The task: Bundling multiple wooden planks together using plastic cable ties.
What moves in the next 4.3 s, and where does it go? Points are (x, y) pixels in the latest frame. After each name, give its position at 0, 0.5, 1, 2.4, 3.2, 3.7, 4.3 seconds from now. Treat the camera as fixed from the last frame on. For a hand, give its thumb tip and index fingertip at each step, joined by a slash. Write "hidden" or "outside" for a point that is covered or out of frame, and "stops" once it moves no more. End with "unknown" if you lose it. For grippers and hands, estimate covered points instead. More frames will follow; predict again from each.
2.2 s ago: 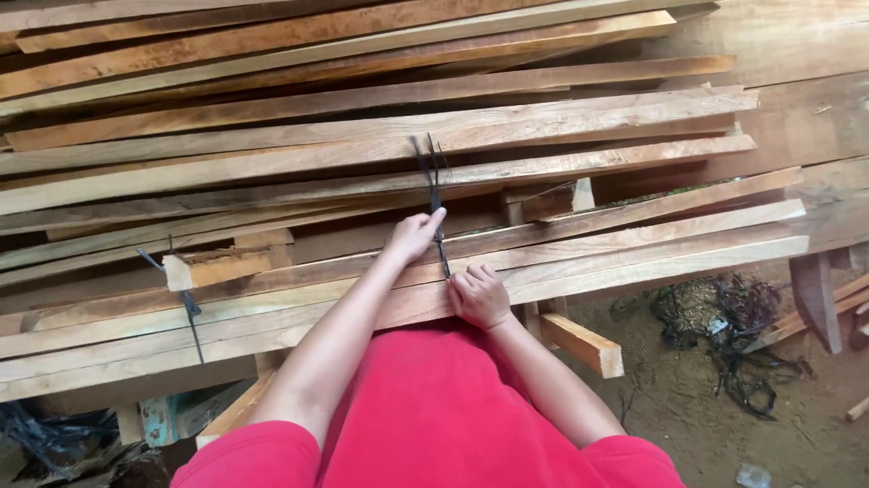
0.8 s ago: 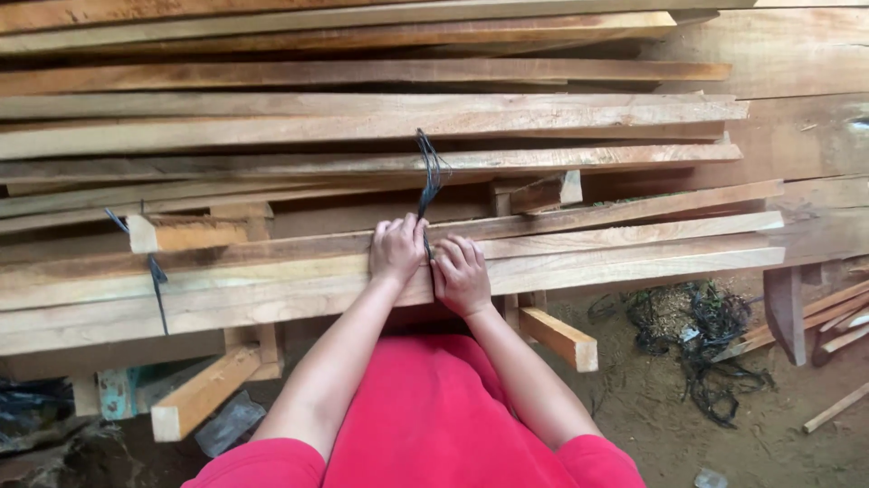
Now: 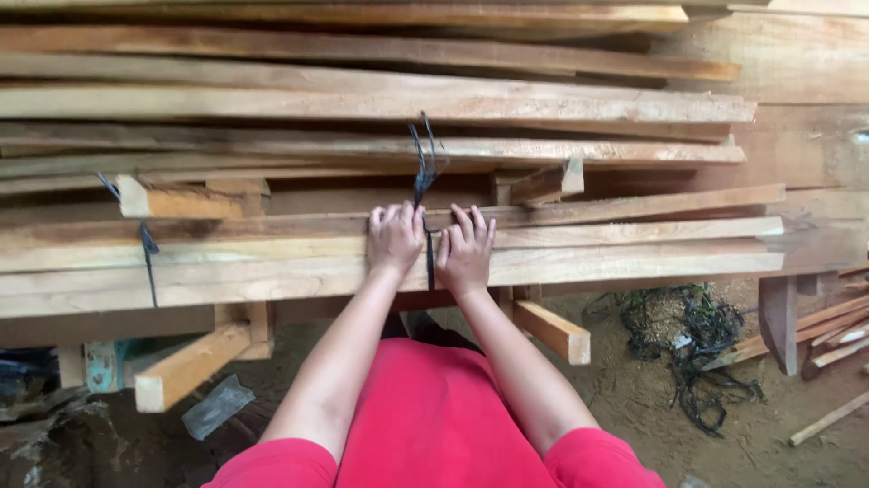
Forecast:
left hand: (421, 210)/(413, 213) (428, 217)/(423, 207) (428, 213)/(421, 208) (416, 198)/(418, 202) (419, 204)/(422, 208) (426, 202)/(431, 207) (419, 185)/(420, 194)
right hand: (442, 231)/(447, 236) (439, 230)/(443, 235) (442, 230)/(447, 234) (430, 222)/(424, 234) (414, 239)/(417, 252) (417, 220)/(415, 234) (419, 239)/(422, 245)

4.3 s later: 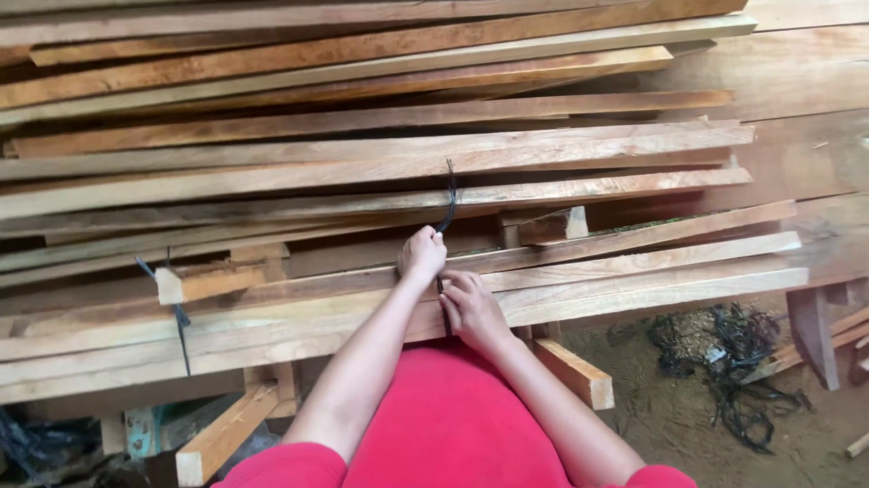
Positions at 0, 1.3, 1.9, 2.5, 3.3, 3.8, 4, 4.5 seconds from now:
black plastic tie: (440, 268) (450, 262) (454, 265) (444, 268) (443, 265) (441, 256) (439, 254) (444, 248)
left hand: (437, 235)/(438, 243) (466, 233)/(468, 228) (454, 257)/(455, 257) (443, 239)/(448, 260) (441, 243)/(447, 256) (433, 234)/(437, 246) (428, 230)/(433, 243) (423, 256)/(446, 239)
right hand: (441, 297)/(444, 301) (459, 275)/(454, 290) (450, 295)/(451, 300) (442, 296)/(445, 297) (449, 295)/(451, 302) (449, 258)/(439, 250) (442, 259)/(438, 251) (441, 251)/(438, 259)

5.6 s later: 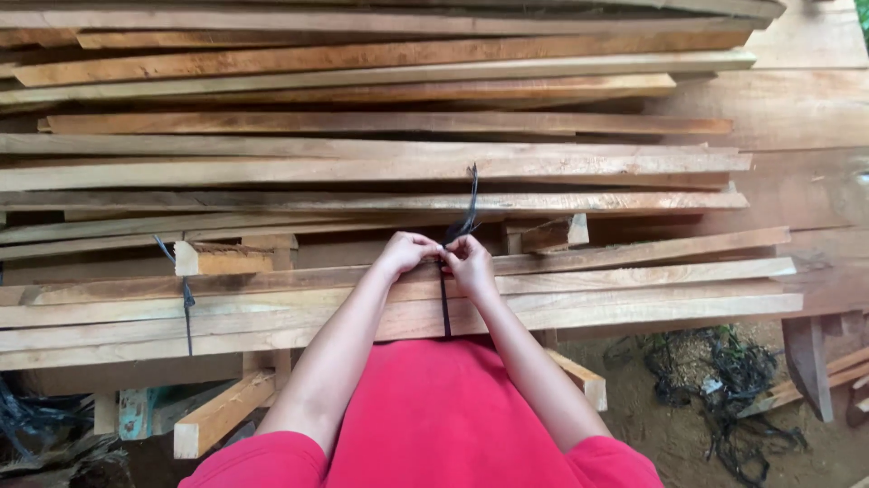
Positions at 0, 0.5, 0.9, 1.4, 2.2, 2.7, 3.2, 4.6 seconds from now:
left hand: (442, 251)/(439, 248) (436, 251)/(436, 249) (435, 252)/(437, 250) (439, 253)/(438, 251) (438, 245)/(437, 245) (432, 237)/(421, 240) (429, 231)/(421, 233) (450, 236)/(452, 243)
right hand: (442, 252)/(449, 251) (443, 252)/(435, 244) (443, 250)/(437, 248) (446, 252)/(443, 257) (440, 256)/(444, 252) (449, 271)/(454, 275) (448, 279)/(452, 282) (460, 265)/(457, 267)

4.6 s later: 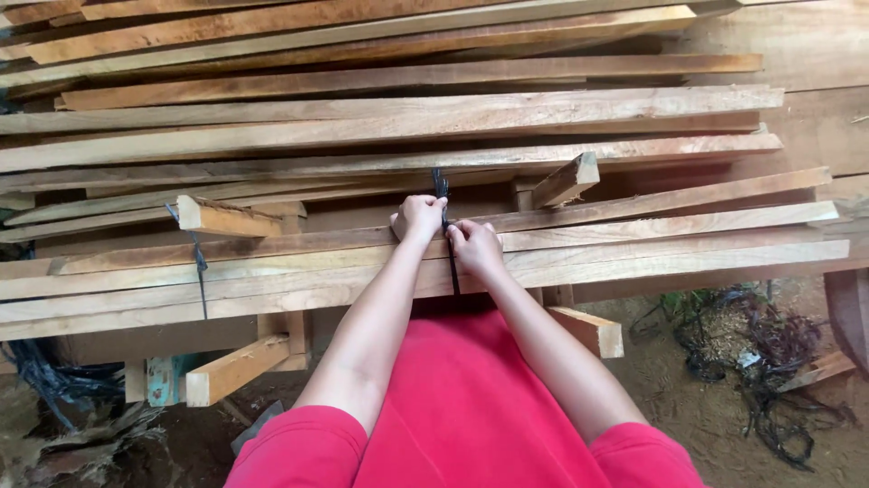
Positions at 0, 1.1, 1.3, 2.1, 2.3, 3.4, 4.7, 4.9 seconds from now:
bundle of long wooden planks: (409, 263) (409, 263) (409, 263) (409, 263) (409, 263) (383, 264) (378, 276) (384, 261)
left hand: (441, 201)/(443, 209) (437, 202)/(443, 205) (423, 202)/(416, 197) (390, 246)/(373, 228) (390, 246)/(375, 228) (375, 255)/(375, 252) (379, 305)/(384, 296) (375, 285)/(380, 278)
right hand: (451, 229)/(450, 232) (452, 240)/(449, 245) (455, 240)/(460, 228) (438, 247)/(453, 218) (439, 247)/(454, 217) (393, 249)/(399, 200) (368, 284)/(385, 241) (371, 285)/(382, 234)

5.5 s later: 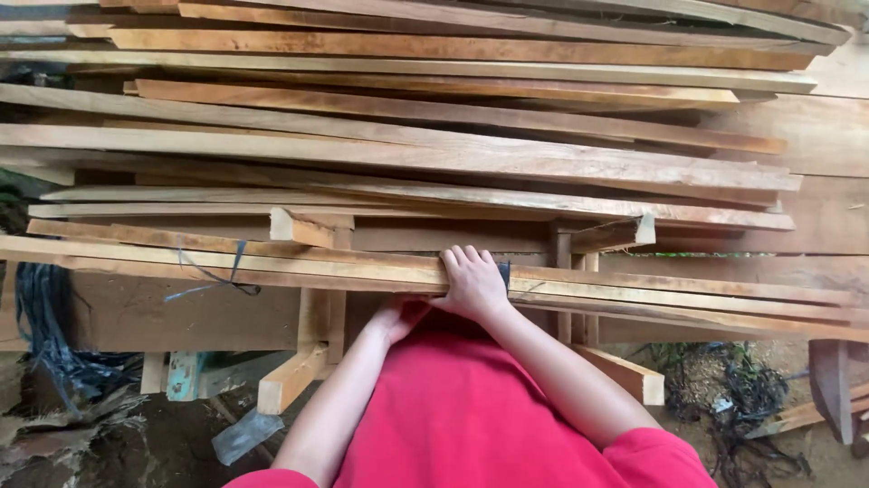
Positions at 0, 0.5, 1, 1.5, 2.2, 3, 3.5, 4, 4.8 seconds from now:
black plastic tie: (504, 274) (486, 267) (485, 261) (480, 257) (484, 254) (485, 253) (503, 271) (508, 267) (509, 260)
left hand: (415, 294)/(421, 289) (440, 305)/(439, 292) (434, 288)/(445, 281) (439, 273)/(442, 272) (407, 295)/(412, 242) (408, 290)/(406, 247) (408, 295)/(408, 247) (420, 299)/(410, 306) (398, 276)/(388, 270)
right hand: (436, 306)/(446, 256) (482, 301)/(489, 252) (483, 298)/(487, 250) (479, 295)/(484, 249) (475, 298)/(494, 255) (473, 292)/(486, 248) (492, 299)/(495, 243) (435, 298)/(439, 245) (434, 292)/(441, 240)

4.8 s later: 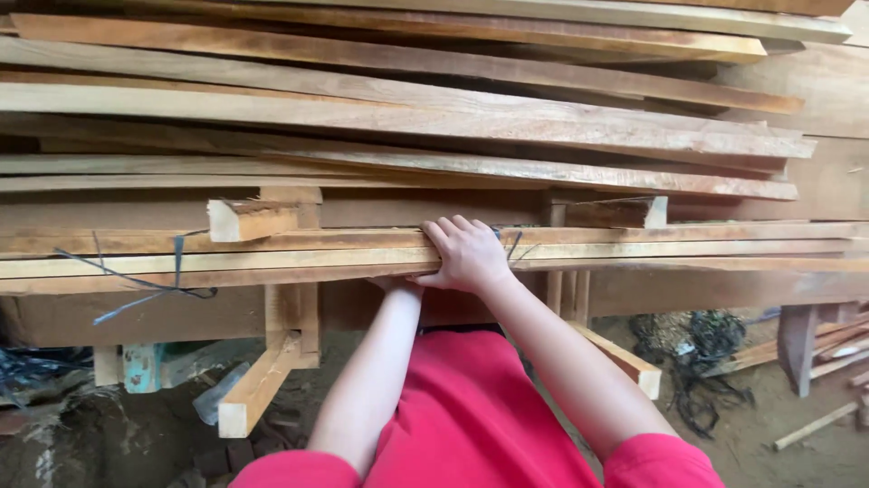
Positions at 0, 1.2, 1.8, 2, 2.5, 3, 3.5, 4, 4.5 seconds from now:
bundle of long wooden planks: (434, 252) (417, 282) (416, 287) (415, 283) (417, 285) (423, 282) stops
black plastic tie: (502, 244) (482, 293) (480, 272) (478, 272) (479, 261) (479, 261) (484, 271) (479, 266) (487, 268)
left hand: (378, 261)/(366, 249) (395, 294)/(368, 272) (350, 315)/(350, 296) (348, 318)/(360, 298) (363, 318)/(382, 298) (341, 297)/(359, 292) (345, 294)/(354, 291) (341, 290)/(353, 286) (346, 288)/(362, 285)
right hand: (419, 282)/(427, 224) (437, 297)/(458, 260) (421, 271)/(446, 246) (425, 263)/(452, 236) (469, 276)/(492, 243) (473, 271)/(494, 242) (439, 271)/(482, 258) (434, 276)/(461, 258) (439, 259)/(461, 238)

